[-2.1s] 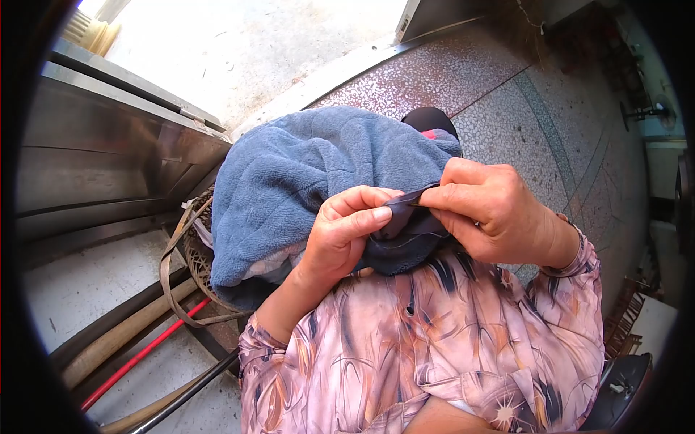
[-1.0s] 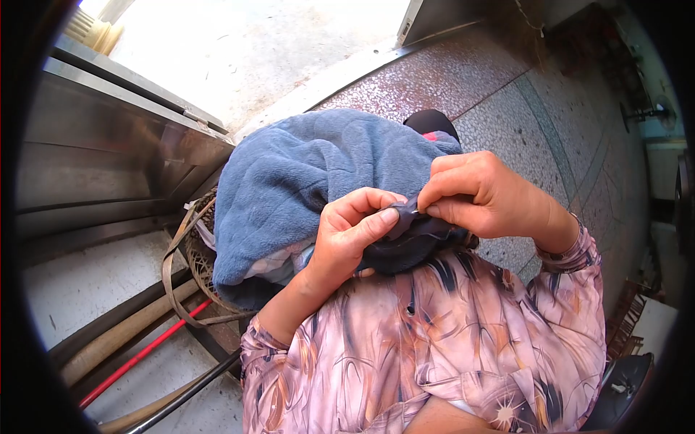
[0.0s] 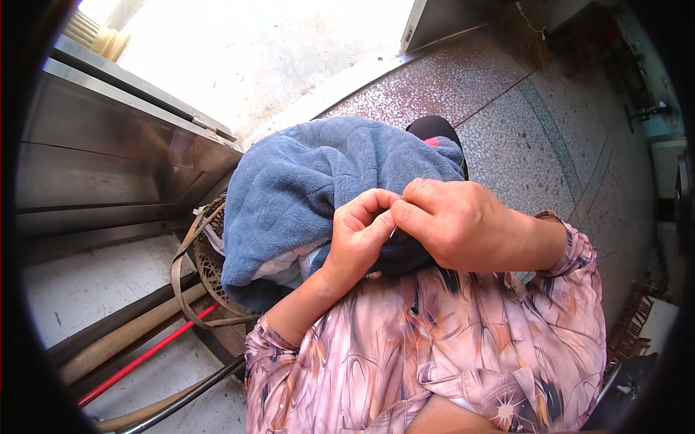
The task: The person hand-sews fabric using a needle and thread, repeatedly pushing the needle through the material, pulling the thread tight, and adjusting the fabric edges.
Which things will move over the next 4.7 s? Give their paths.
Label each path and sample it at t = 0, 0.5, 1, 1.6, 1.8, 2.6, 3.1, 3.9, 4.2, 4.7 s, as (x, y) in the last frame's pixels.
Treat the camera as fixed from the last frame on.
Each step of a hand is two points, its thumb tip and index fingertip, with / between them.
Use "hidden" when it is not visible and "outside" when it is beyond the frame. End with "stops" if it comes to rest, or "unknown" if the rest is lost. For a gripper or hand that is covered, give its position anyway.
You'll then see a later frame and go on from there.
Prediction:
blue fleece garment with dark lining: (335, 202) (349, 201) (338, 203) (344, 205) (352, 204) (353, 193) (337, 197) stops
sewing needle with yellow thread: (393, 231) (544, 96) (671, 144) (644, 125) (532, 197) (485, 183) (410, 205) (405, 203) (401, 199) (407, 206)
left hand: (397, 210)/(403, 207) (381, 211)/(389, 202) (365, 201)/(376, 192) (372, 199)/(380, 192) (389, 203)/(396, 194) (400, 215)/(408, 211) (390, 213)/(398, 203) (387, 212)/(395, 200) (389, 211)/(394, 197) (386, 213)/(394, 204)
right hand: (421, 228)/(412, 215) (555, 100)/(536, 102) unknown

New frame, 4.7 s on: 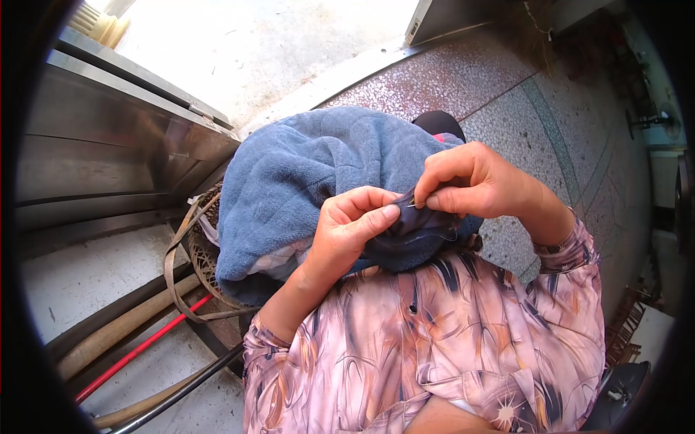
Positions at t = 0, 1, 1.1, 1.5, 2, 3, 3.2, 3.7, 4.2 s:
blue fleece garment with dark lining: (337, 195) (337, 193) (341, 192) (324, 194) (336, 203) (342, 202) (337, 196) (321, 205) (325, 205)
sewing needle with yellow thread: (415, 205) (391, 207) (388, 210) (381, 235) (664, 135) (413, 149) (440, 152) (389, 177) (435, 171)
left hand: (392, 211)/(401, 201) (397, 211)/(403, 206) (394, 212)/(401, 209) (389, 210)/(399, 202) (353, 195)/(364, 190) (376, 208)/(382, 200) (374, 206)/(382, 199) (387, 214)/(391, 202) (388, 194)/(376, 158)
right hand: (435, 206)/(425, 204) (418, 219)/(409, 208) (417, 225)/(411, 211) (410, 240)/(403, 230) unknown

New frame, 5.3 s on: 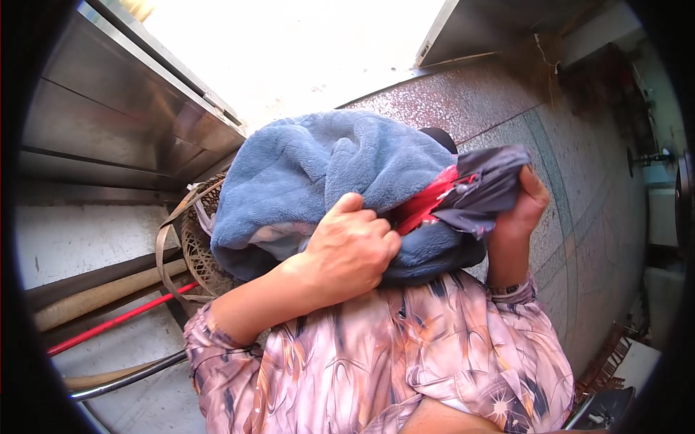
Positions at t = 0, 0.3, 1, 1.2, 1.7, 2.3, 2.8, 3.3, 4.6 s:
blue fleece garment with dark lining: (347, 195) (333, 190) (349, 196) (352, 199) (355, 196) (359, 192) (360, 193) (362, 192) (363, 185)
left hand: (379, 260)/(382, 253) (360, 226)/(359, 222) (380, 261)/(383, 254) (360, 259)/(363, 251) (421, 267)/(420, 247) (421, 268)/(420, 241) (409, 238)/(409, 232) (425, 228)/(421, 230) (419, 193)/(429, 199)
right hand: (528, 173)/(508, 150) (490, 184)/(473, 178) (531, 242)/(526, 235) (515, 270)/(511, 263) (498, 272)/(491, 267) (492, 265)/(489, 257) (489, 268)/(488, 259) (490, 272)/(487, 265) (460, 209)/(455, 219)

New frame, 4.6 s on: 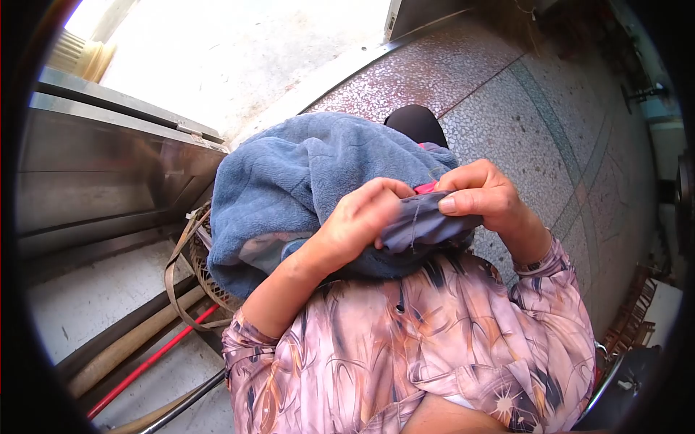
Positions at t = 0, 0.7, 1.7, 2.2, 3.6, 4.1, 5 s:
blue fleece garment with dark lining: (332, 197) (348, 189) (353, 188) (350, 184) (343, 188) stops
sewing needle with yellow thread: (439, 182) (434, 171) (432, 177) (508, 149) (448, 206) (432, 195) (428, 196)
left hand: (395, 193)/(411, 194) (397, 191)/(404, 195) (416, 203)/(418, 201) (413, 200)/(419, 194) (411, 217)/(415, 210) (403, 203)/(412, 205) (415, 214)/(420, 206)
right hand: (443, 204)/(441, 215) (447, 182)/(436, 190) (439, 197)/(434, 194) (516, 156)/(501, 128) (461, 213)/(457, 205) (457, 199)/(446, 192) (449, 198)/(440, 193)

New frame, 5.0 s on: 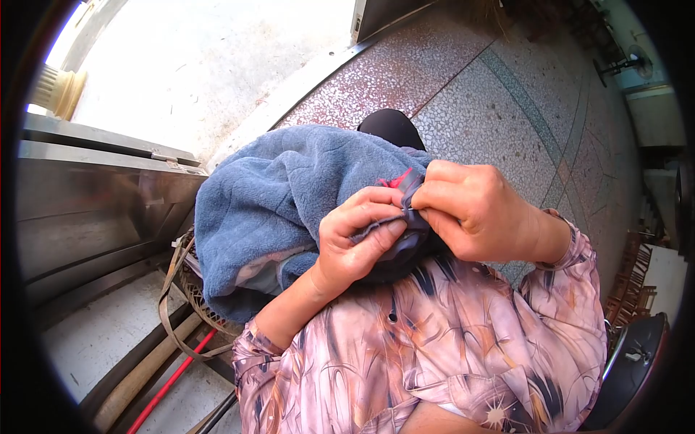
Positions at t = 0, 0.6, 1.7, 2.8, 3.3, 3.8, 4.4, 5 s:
blue fleece garment with dark lining: (319, 212) (315, 214) (316, 219) (309, 224) (300, 224) stops
sewing needle with yellow thread: (410, 209) (412, 212) (557, 68) (600, 87) (391, 208) stops
left hand: (399, 228)/(403, 219) (390, 217)/(400, 209) (365, 211)/(379, 199) (367, 215)/(380, 200) (370, 213)/(380, 202) stops
right hand: (433, 208)/(423, 205) (429, 212)/(424, 211) (577, 92)/(557, 70) (618, 94)/(613, 80) (419, 206)/(407, 203) (418, 205)/(405, 204) (412, 199)/(402, 198) (410, 208)/(400, 206)

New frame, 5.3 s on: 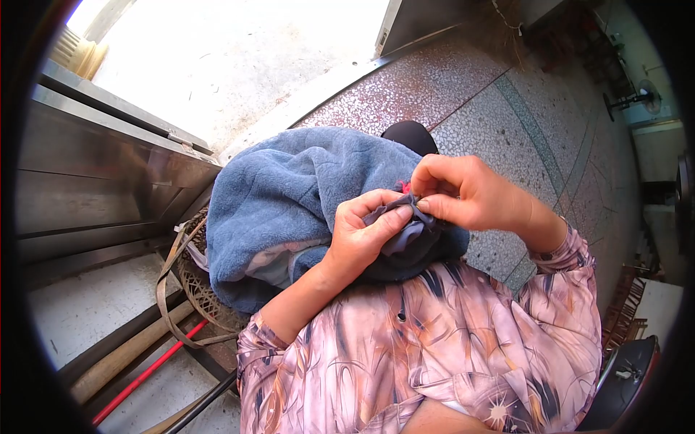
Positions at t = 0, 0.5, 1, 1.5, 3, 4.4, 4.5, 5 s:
sewing needle with yellow thread: (414, 204) (410, 197) (658, 144) (537, 130) (447, 129) (409, 204) stops
left hand: (406, 215)/(411, 206) (403, 216)/(408, 205) (378, 210)/(385, 205) (399, 219)/(408, 210) (402, 213)/(410, 202) (379, 222)/(388, 208) (379, 221)/(388, 207) (386, 226)/(394, 214)
right hand: (428, 208)/(419, 200) (447, 205)/(432, 194) (662, 146)/(664, 145) (560, 114)/(551, 99) (453, 139)/(454, 140) (444, 203)/(423, 198) (444, 203)/(423, 198) (441, 208)/(436, 208)

